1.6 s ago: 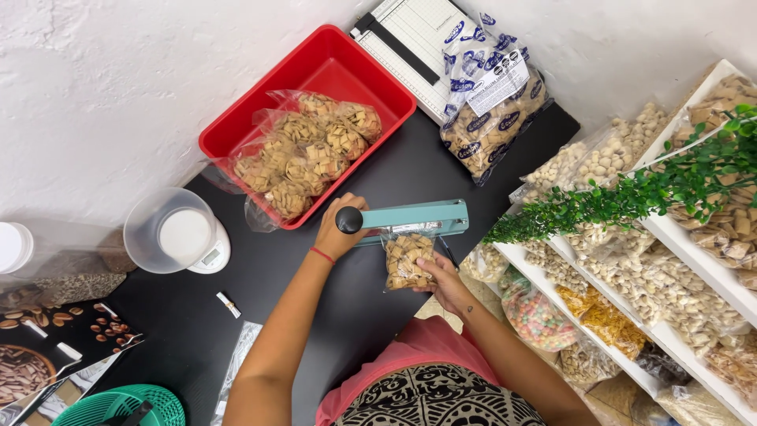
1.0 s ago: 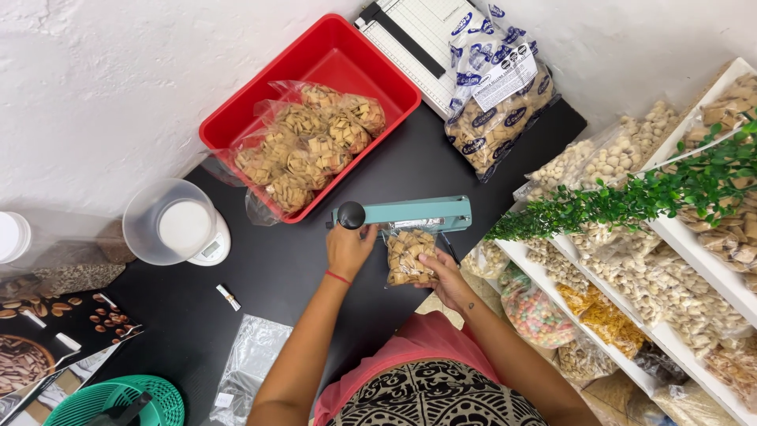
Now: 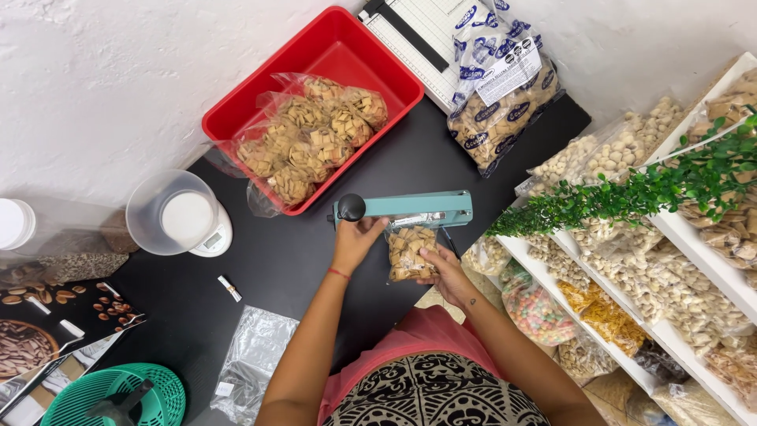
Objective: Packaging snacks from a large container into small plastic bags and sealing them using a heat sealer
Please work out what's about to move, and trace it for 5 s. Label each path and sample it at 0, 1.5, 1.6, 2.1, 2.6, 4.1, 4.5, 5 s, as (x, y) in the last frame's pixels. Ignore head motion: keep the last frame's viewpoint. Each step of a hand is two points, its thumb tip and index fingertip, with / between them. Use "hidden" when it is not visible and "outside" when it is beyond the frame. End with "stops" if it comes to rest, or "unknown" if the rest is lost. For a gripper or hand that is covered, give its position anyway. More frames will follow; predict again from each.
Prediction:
left hand: (385, 222)/(371, 232) (388, 218)/(391, 224) (386, 218)/(388, 223) (329, 177)/(333, 173) (377, 179)/(365, 188) (371, 181)/(362, 199) (371, 180)/(362, 197) (383, 169)/(378, 172)

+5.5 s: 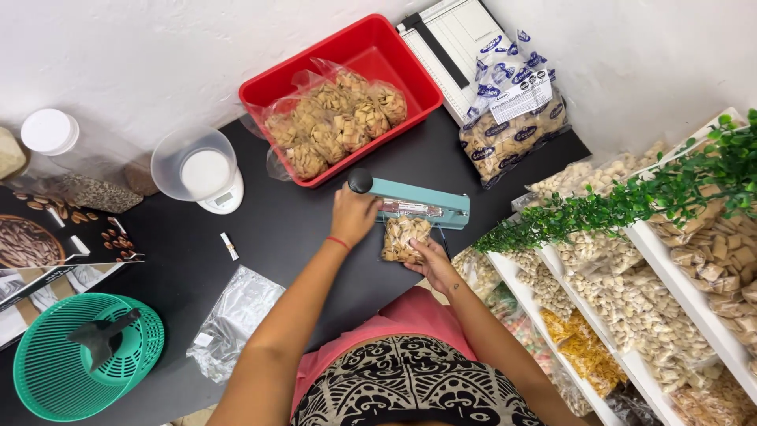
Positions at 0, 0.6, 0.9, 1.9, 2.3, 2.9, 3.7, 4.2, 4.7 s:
small clear snack bag with white label: (406, 237) (406, 237) (400, 242) (267, 218) stops
small clear zip bag of snacks: (351, 84) (351, 84) (351, 84) (351, 84) (344, 89) (347, 71) (352, 273) (344, 280) (343, 275)
left hand: (379, 204)/(376, 202) (392, 205)/(387, 204) (372, 213)/(373, 208) (258, 259)/(248, 247) (311, 69)/(318, 44) (344, 36)/(336, 39) (331, 268)/(332, 265) (314, 294)/(308, 284) (302, 291)/(306, 287)
right hand: (411, 240)/(411, 239) (408, 241)/(410, 238) (400, 254)/(403, 241) (296, 241)/(309, 221) (348, 266)/(358, 287) (370, 243)/(368, 251) (353, 265)/(353, 261) (347, 280)/(347, 275) (352, 262)/(348, 262)

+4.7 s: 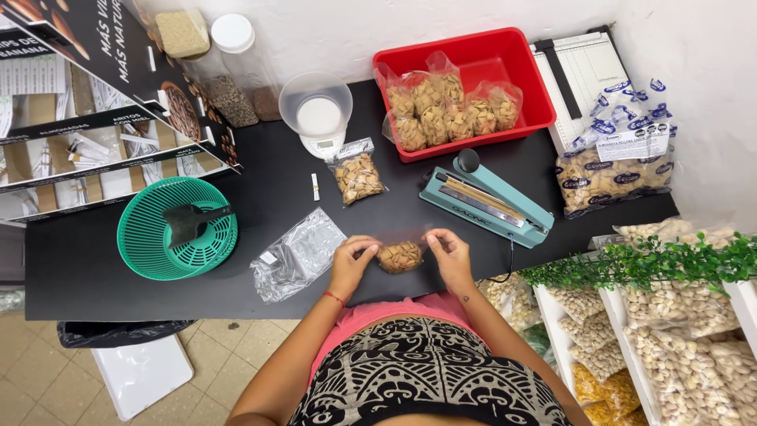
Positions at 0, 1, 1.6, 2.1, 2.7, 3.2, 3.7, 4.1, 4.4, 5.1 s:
small clear zip bag of snacks: (400, 254) (405, 228) (400, 251) (407, 249) (410, 249) (406, 252) (402, 253) (401, 256) (405, 255) (428, 236)
left hand: (376, 246)/(380, 244) (382, 223)/(388, 223) (374, 233)/(381, 233) (378, 237)/(379, 239) (396, 250)/(393, 242) (398, 254)/(394, 241) (388, 243)/(395, 245) (375, 249)/(370, 250) (388, 249)/(385, 245) (423, 201)/(426, 200)
right hand: (430, 236)/(426, 235) (443, 210)/(439, 210) (431, 226)/(428, 224) (437, 225)/(435, 223) (437, 224)/(435, 221) (440, 228)/(437, 225) (431, 232)/(428, 220) (422, 242)/(418, 238) (426, 238)/(421, 236) (438, 239)/(440, 223)

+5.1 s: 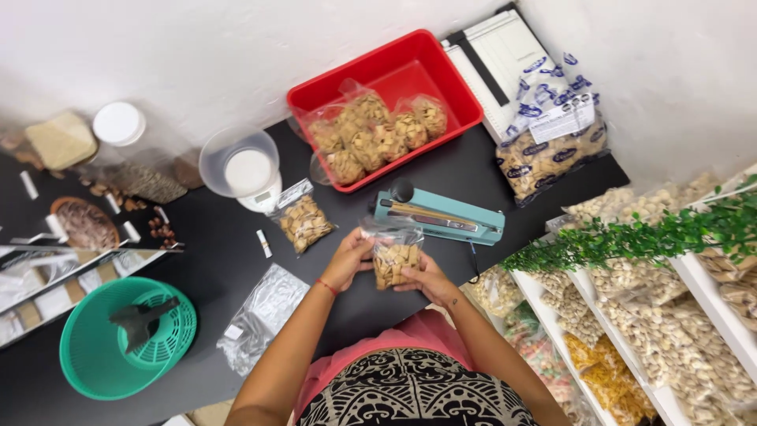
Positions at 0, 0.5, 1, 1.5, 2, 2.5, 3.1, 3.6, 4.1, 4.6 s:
small clear zip bag of snacks: (396, 258) (425, 245) (435, 237) (445, 234) stops
left hand: (374, 238)/(378, 236) (409, 210)/(408, 173) (415, 205)/(431, 167) (427, 208)/(429, 169) (423, 210)/(425, 170) (416, 151)/(425, 170) (406, 171)/(399, 182) (396, 173)/(393, 186) (394, 168)/(394, 188) (394, 166)/(396, 186)
right hand: (401, 270)/(400, 251) (426, 254)/(440, 220) (439, 237)/(444, 233) (453, 232)/(452, 231) stops

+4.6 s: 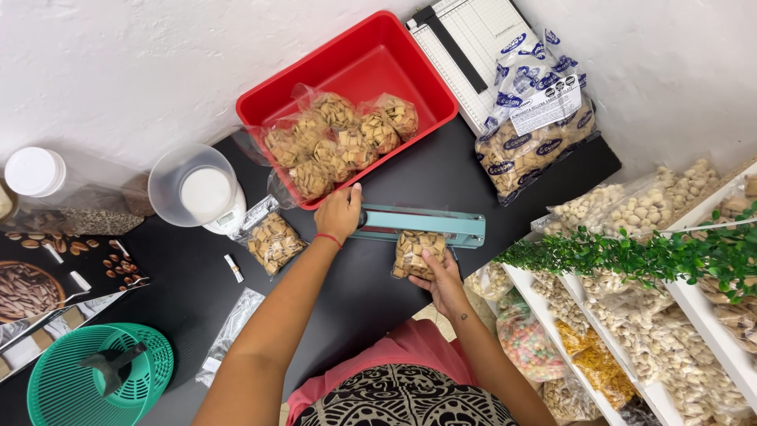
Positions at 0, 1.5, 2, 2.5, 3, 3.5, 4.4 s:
small clear zip bag of snacks: (419, 252) (418, 257) (419, 253) (410, 261) (331, 287) (271, 289) (261, 286)
small clear zip bag of snacks: (334, 111) (334, 111) (334, 111) (334, 111) (334, 111) (334, 111) (316, 101)
left hand: (357, 184)/(363, 203) (417, 258)/(435, 234) (400, 252)/(402, 225) (329, 290)/(357, 280) (279, 281)/(291, 264) (212, 276)/(223, 261) (264, 287)/(263, 260)
right hand: (425, 252)/(430, 244) (422, 255)/(428, 246) (423, 255)/(428, 247) (414, 271)/(417, 253) (336, 312)/(335, 280) (319, 300)/(319, 302) (312, 103)/(316, 105)

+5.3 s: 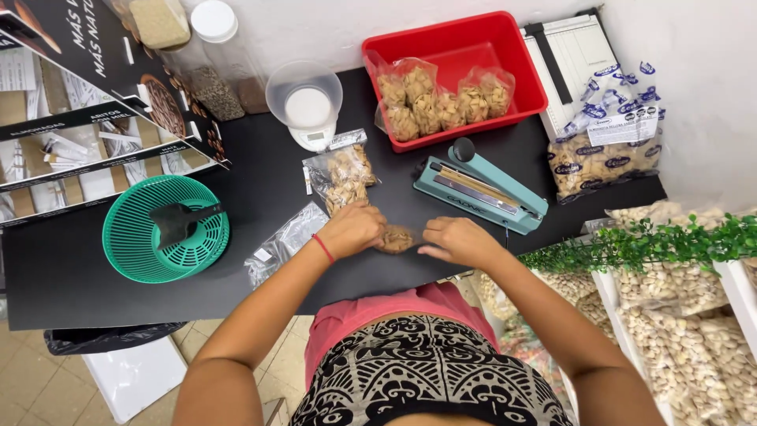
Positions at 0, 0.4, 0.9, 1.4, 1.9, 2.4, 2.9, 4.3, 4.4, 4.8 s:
small clear zip bag of snacks: (395, 238) (389, 232) (389, 230) (418, 201) (444, 199) (463, 165) (476, 169) (492, 183) (488, 185) (466, 200)
left hand: (389, 243)/(376, 238) (367, 221)/(363, 216) (377, 218)/(377, 190) (398, 186)/(404, 188) (453, 186)/(455, 188) (459, 152)/(462, 159) (481, 146)/(482, 153) (531, 163)/(533, 173) (500, 156)/(502, 167) (474, 164)/(485, 182)
right hand: (422, 251)/(428, 242) (422, 234)/(420, 233) (406, 233)/(408, 225) (456, 189)/(446, 189) (475, 185)/(468, 186) (523, 152)/(510, 161) (544, 145)/(536, 148) (532, 173)/(533, 175) (562, 170)/(565, 172) (519, 190)/(520, 201)

